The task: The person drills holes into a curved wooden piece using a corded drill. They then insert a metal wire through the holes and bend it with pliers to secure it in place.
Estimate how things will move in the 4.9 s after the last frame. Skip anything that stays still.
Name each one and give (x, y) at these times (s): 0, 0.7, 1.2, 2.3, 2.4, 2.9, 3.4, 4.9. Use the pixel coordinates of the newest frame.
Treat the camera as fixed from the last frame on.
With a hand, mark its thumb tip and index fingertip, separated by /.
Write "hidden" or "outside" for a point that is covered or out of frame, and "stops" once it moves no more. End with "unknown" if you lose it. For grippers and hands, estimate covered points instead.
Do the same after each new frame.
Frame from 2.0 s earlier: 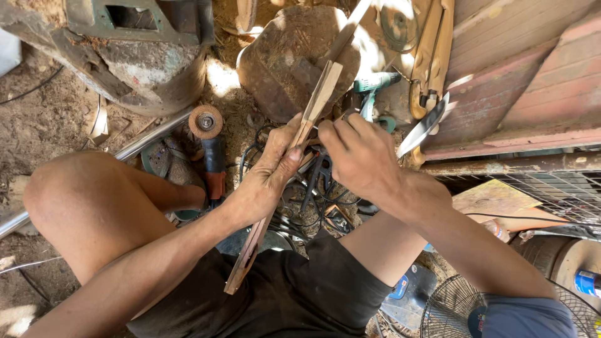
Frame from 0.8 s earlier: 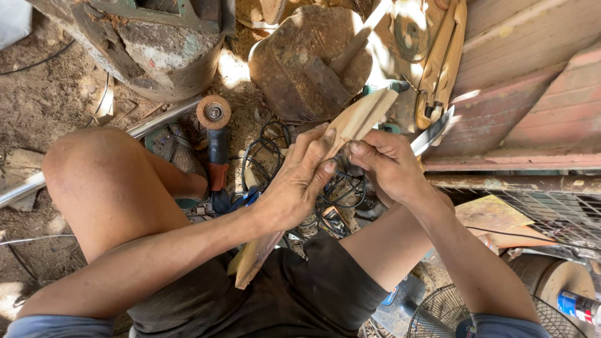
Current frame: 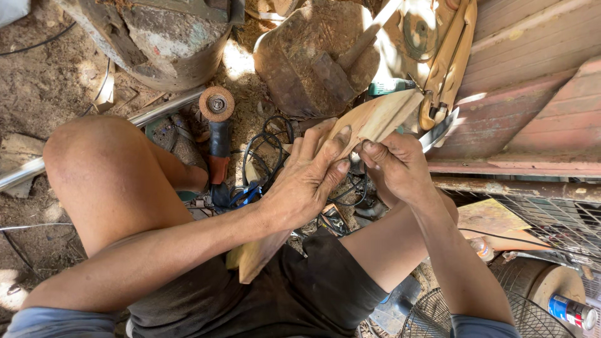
curved wooden piece: (319, 174) (343, 141) (342, 133) (333, 87) (336, 83) (327, 86) (332, 92) (295, 121)
thin metal wire: hidden (305, 98) hidden (304, 85) (307, 81) (305, 70) (316, 78) hidden
blue-handled pliers: (247, 194) hidden hidden (236, 200) (240, 201) (334, 148) (336, 165) (291, 182)
left hand: (348, 170)/(353, 132) (352, 169)/(352, 111) (338, 145)/(332, 96) (312, 100)/(307, 70) (315, 98)/(308, 66) (303, 83)/(310, 62) (315, 92)/(320, 68) (301, 122)/(292, 92)
right hand: (369, 147)/(360, 146) (376, 125)/(373, 118) (368, 125)/(367, 114) (256, 175)/(253, 177) (255, 174)/(251, 177) (324, 152)/(328, 153) (330, 184)/(347, 171) (286, 189)/(293, 198)

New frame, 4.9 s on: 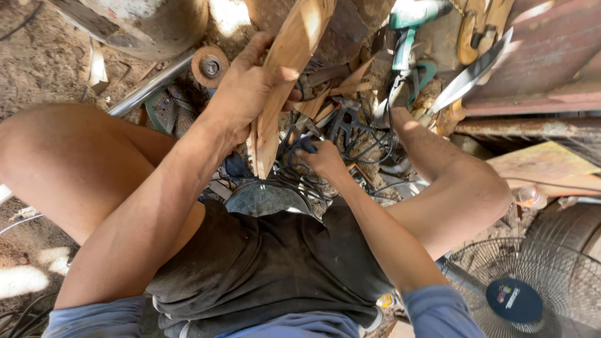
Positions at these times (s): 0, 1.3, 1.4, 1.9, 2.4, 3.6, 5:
curved wooden piece: (285, 75) (268, 29) (263, 31) (270, 50) (277, 50) (286, 59) (296, 63)
thin metal wire: hidden hidden hidden (291, 89) (348, 92) (291, 81) (356, 33)
blue-handled pliers: (301, 145) (279, 163) stops
left hand: (291, 76)/(279, 36) (218, 28)/(257, 44) (217, 26)/(255, 39) (244, 26)/(275, 38) (242, 39)/(269, 41) (259, 50)/(278, 64) (281, 66)/(282, 77)
right hand: (296, 153)/(306, 161) (293, 99)/(294, 88) (290, 99)/(292, 93) (297, 93)/(295, 93) (361, 49)/(355, 51) (291, 88)/(292, 81) (319, 96)/(312, 91)

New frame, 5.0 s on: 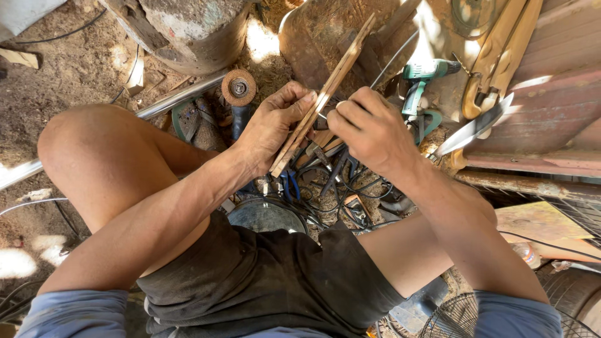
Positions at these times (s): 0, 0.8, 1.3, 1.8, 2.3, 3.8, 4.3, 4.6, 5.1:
curved wooden piece: (324, 96) (325, 98) (328, 106) (337, 108) (335, 107) (342, 77) (333, 82) (333, 81) (327, 75)
thin metal wire: (378, 78) (378, 95) hidden hidden hidden (361, 128) (359, 118) (358, 121) (356, 116)
blue-handled pliers: (289, 182) (289, 182) (289, 182) (289, 182) (289, 182) (340, 153) (337, 171) (331, 171) (324, 176)
left hand: (311, 97)/(310, 106) (313, 101)/(313, 108) (320, 125)/(326, 123) (328, 150)/(335, 128) (328, 137)/(328, 129) (333, 80)/(346, 93) (342, 86)/(339, 73) (343, 87)/(339, 66) (338, 84)/(334, 71)
right hand: (340, 126)/(335, 121) (337, 126)/(332, 124) (331, 144)/(325, 146) (341, 154)/(339, 159) (334, 158)/(330, 156) (332, 162)/(342, 150) (325, 189)/(342, 178) (316, 190)/(336, 173) (301, 195)/(325, 186)

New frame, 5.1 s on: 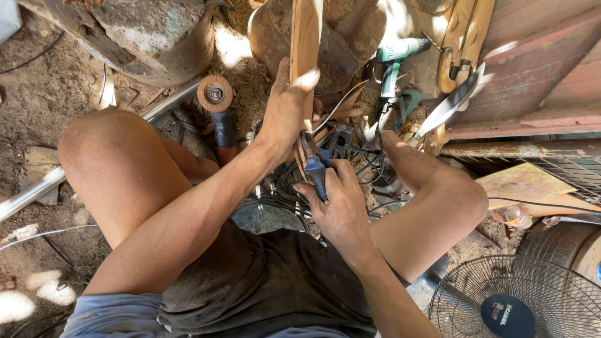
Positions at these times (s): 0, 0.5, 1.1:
curved wooden piece: (304, 68) (290, 74) (265, 101)
thin metal wire: (338, 104) (323, 113) (309, 112)
left hand: (316, 74)/(311, 63) (299, 88)/(288, 80) (258, 120)/(266, 87)
right hand: (296, 188)/(318, 176) (293, 172)/(303, 169) (313, 179)/(324, 169)

